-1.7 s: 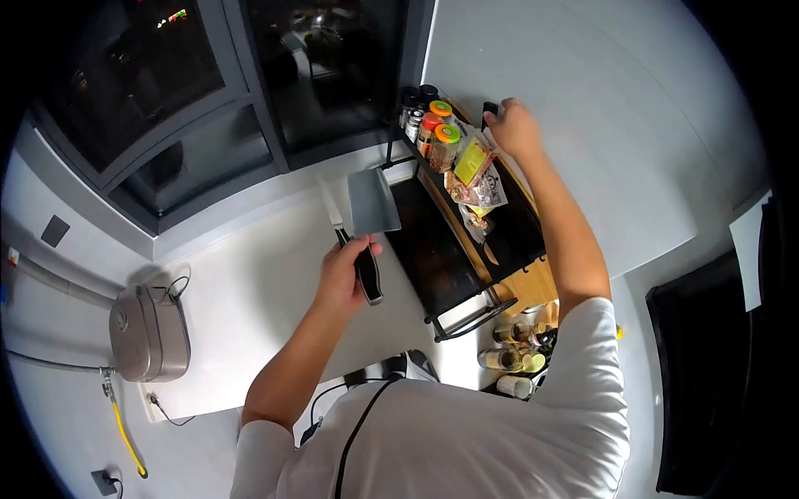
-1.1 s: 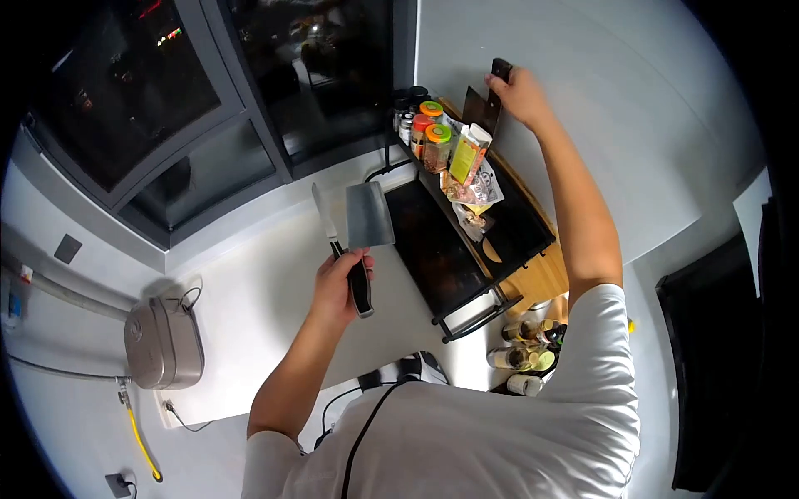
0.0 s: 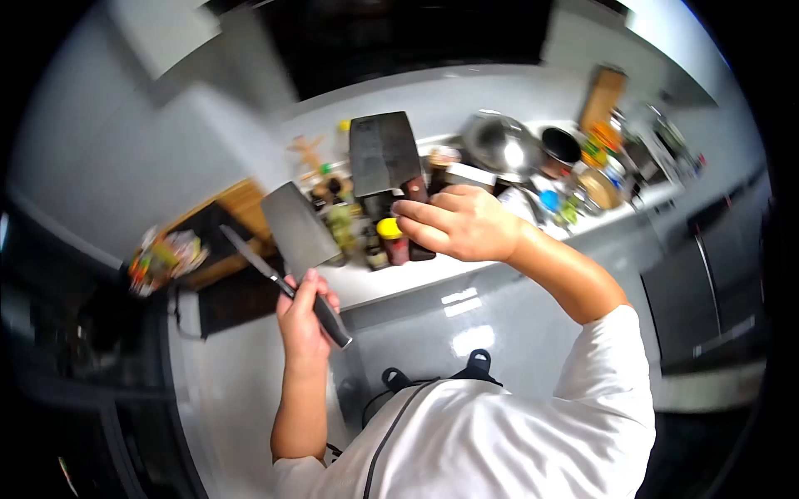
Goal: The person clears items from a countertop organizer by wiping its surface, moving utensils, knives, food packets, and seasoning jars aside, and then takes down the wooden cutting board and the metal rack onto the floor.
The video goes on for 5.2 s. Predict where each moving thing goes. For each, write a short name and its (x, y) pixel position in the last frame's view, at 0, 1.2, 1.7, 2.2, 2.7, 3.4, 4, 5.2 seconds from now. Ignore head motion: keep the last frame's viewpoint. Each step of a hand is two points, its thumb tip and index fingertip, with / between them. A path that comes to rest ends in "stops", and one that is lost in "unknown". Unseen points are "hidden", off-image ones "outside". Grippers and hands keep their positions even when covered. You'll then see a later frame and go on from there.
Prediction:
dark cleaver with brown handle: (392, 168) (714, 210) (708, 180) (688, 146) (671, 130) (664, 126) (659, 127) (678, 117)
silver cleaver with black handle: (300, 235) (684, 188) (689, 172) (679, 145) (672, 133) (668, 131) (664, 127) (659, 129)
slim knife with black handle: (273, 276) (671, 181) (681, 168) (672, 143) (666, 134) (663, 133) (660, 130) (653, 131)
left hand: (309, 270)/(306, 281) (678, 196)/(673, 195) (686, 178)/(683, 178) (677, 151)/(676, 153) (671, 140)/(669, 142) (668, 139)/(667, 141) (664, 133)/(663, 136) (657, 134)/(655, 138)
right hand: (431, 233)/(410, 220) (703, 233)/(704, 224) (697, 202)/(698, 191) (678, 163)/(678, 154) (660, 142)/(659, 137) (648, 137)/(647, 133) (643, 139)/(641, 139) (661, 144)/(661, 142)

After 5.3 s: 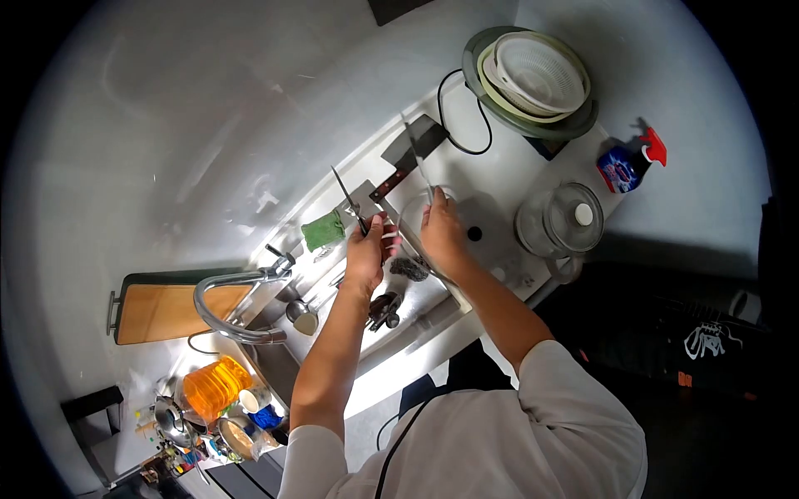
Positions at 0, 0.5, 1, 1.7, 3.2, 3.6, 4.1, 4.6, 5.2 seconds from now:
silver cleaver with black handle: (417, 153) (428, 153) (417, 144) (411, 145) (393, 166) hidden hidden hidden hidden
slim knife with black handle: (355, 211) (346, 219) (340, 224) (345, 216) (421, 188) hidden hidden hidden hidden
left hand: (378, 217)/(386, 216) (368, 226)/(374, 228) (356, 233)/(361, 233) (348, 226)/(357, 221) (300, 422)/(290, 405) outside outside outside outside
right hand: (428, 209)/(440, 188) (415, 203)/(442, 187) (391, 189)/(426, 177) (377, 185)/(408, 175) (413, 205)/(416, 210) (299, 438)/(299, 435) (203, 481)/(203, 477) outside (172, 496)/(168, 494)

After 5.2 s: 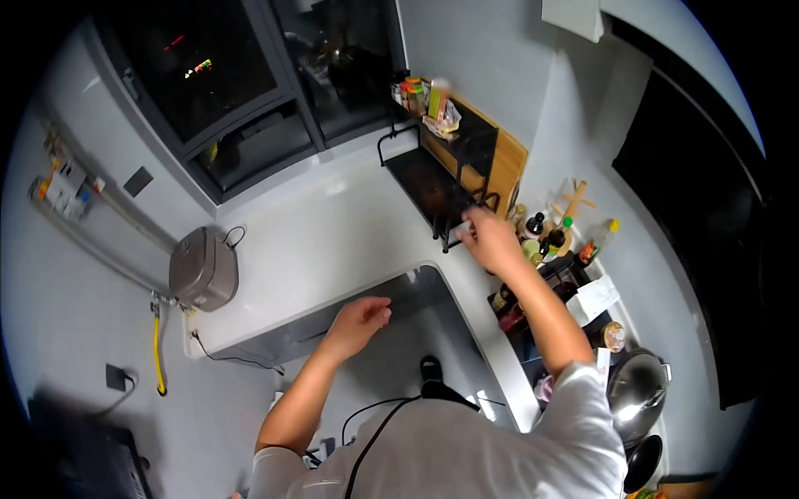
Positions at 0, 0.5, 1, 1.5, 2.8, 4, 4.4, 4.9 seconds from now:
clear bag of spices: (437, 128) (439, 124) (386, 148) (377, 134) (385, 116) (278, 324) (260, 406) hidden
left hand: (387, 308)/(386, 297) (369, 203)/(370, 200) (381, 146)/(385, 145) (366, 128)/(372, 131) (369, 105)/(375, 111) (280, 332)/(286, 328) (259, 416)/(275, 420) (241, 360)/(245, 365)
right hand: (463, 232)/(470, 221) (443, 134)/(443, 129) (399, 128)/(399, 134) (437, 114)/(453, 113) (399, 123)/(401, 125) (311, 245)/(309, 247) (289, 276)/(289, 278) (326, 226)/(327, 224)

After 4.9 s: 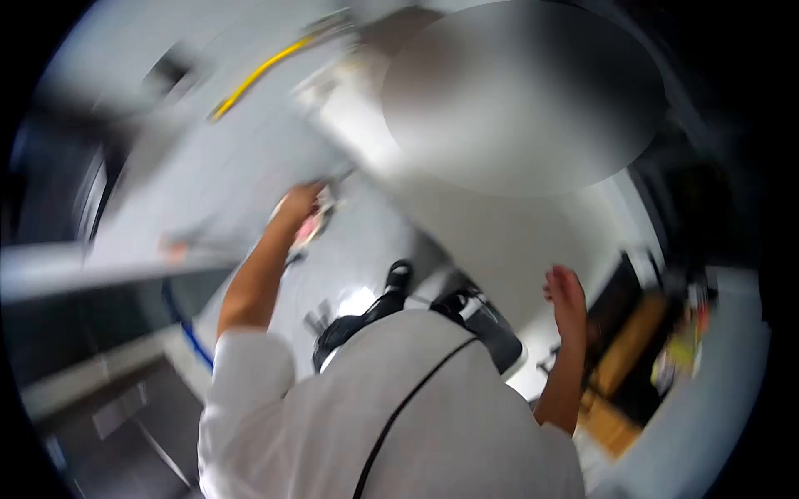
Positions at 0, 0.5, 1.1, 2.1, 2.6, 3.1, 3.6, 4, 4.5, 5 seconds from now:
yellow-green seasoning carton: (680, 353) (680, 353) (694, 350) (562, 246) stops
printed silver spice packet: (669, 357) (669, 357) (669, 357) (671, 350) (689, 361) (650, 328) (635, 314) (637, 307) (641, 277) (638, 234)
small yellow packet: hidden hidden (684, 374) (684, 374) (684, 374) (684, 374) (671, 355) (677, 361) (647, 330) (629, 306)
left hand: (319, 189)/(317, 195) (636, 298)/(630, 292) (663, 333)/(659, 325) (561, 253)/(562, 240) (561, 259)/(567, 228) (639, 324)/(642, 314) (635, 299)/(630, 294) (634, 291)/(630, 288) (631, 267)/(631, 267) (622, 225)/(626, 227)
right hand: (551, 278)/(552, 268) (665, 374)/(668, 380) (698, 358)/(701, 361) (667, 371)/(667, 376) (693, 379)/(691, 377) (670, 346)/(667, 340) (660, 369)/(660, 367) (669, 373)/(667, 375) (635, 341)/(630, 332) (621, 316)/(612, 302)

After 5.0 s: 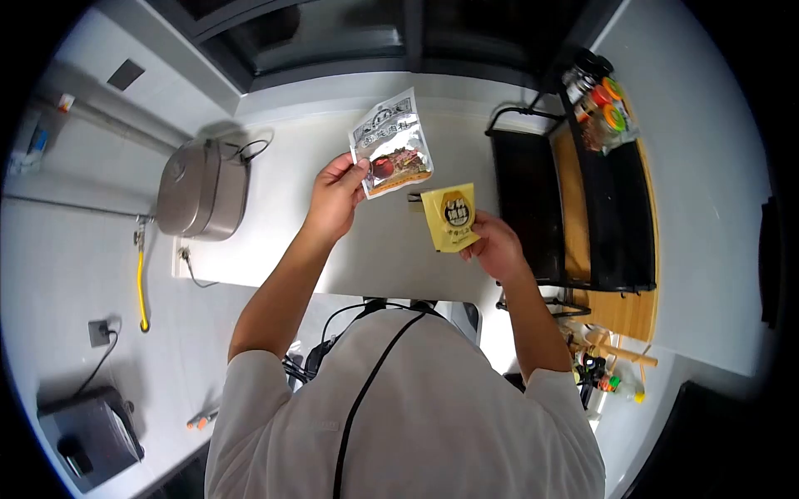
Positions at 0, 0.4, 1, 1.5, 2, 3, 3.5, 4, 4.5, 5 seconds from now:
printed silver spice packet: (392, 145) (310, 175) (209, 296) (226, 374) (216, 378) hidden hidden hidden hidden hidden
small yellow packet: (452, 217) (378, 181) (223, 303) (229, 365) (218, 376) hidden hidden hidden hidden hidden
jar of reddish spice with orange-green lid: (604, 125) (604, 125) (604, 125) hidden hidden (605, 127) (596, 134) (447, 244) (452, 249) (453, 248)
left hand: (364, 161)/(374, 155) (291, 199)/(300, 191) (225, 302)/(225, 290) (239, 385)/(241, 382) (235, 399)/(240, 395) (492, 168)/(493, 167) (452, 161)/(455, 162) (466, 165)/(463, 160) (601, 112)/(603, 81) (617, 101)/(608, 72)
right hand: (477, 224)/(454, 221) (411, 180)/(386, 177) (246, 291)/(249, 281) (235, 355)/(236, 352) (262, 355)/(263, 349) (609, 114)/(627, 109) (602, 136)/(624, 124) (447, 251)/(460, 240) (457, 269)/(471, 235) (545, 234)/(568, 204)

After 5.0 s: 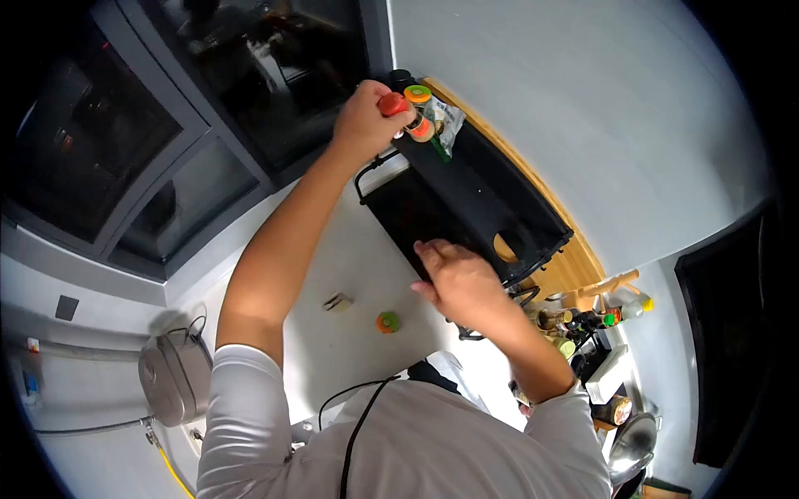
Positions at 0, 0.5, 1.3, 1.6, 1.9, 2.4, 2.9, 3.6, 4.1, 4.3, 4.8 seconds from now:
red-capped seasoning bottle: (407, 116) (283, 266) (297, 328) (297, 322) (298, 316) (298, 324) stops
jar of dark spice with orange-green lid: (418, 100) (418, 100) (419, 95) (408, 106) (320, 231) (303, 307) (306, 311) stops
small white shaker with black cap: (390, 119) (390, 119) (390, 119) (390, 119) (390, 119) hidden hidden (388, 120) (355, 267) (363, 284) (374, 273)
left hand: (412, 115)/(391, 94) (289, 268)/(282, 262) (302, 328)/(291, 322) (300, 321)/(289, 317) (301, 316)/(293, 312) (296, 321)/(288, 317) (304, 323)/(289, 314) (294, 306)/(273, 295) (290, 283)/(274, 270) (303, 245)/(286, 226) (401, 96)/(372, 62)
right hand: (419, 286)/(423, 246) (430, 124)/(431, 90) (411, 98)/(426, 75) (399, 99)/(420, 70) (321, 237)/(321, 200) (308, 307)/(301, 294) (304, 318)/(302, 303) (386, 111)/(408, 95) (361, 271)/(357, 256) (370, 287)/(366, 276) (381, 234)/(383, 217)

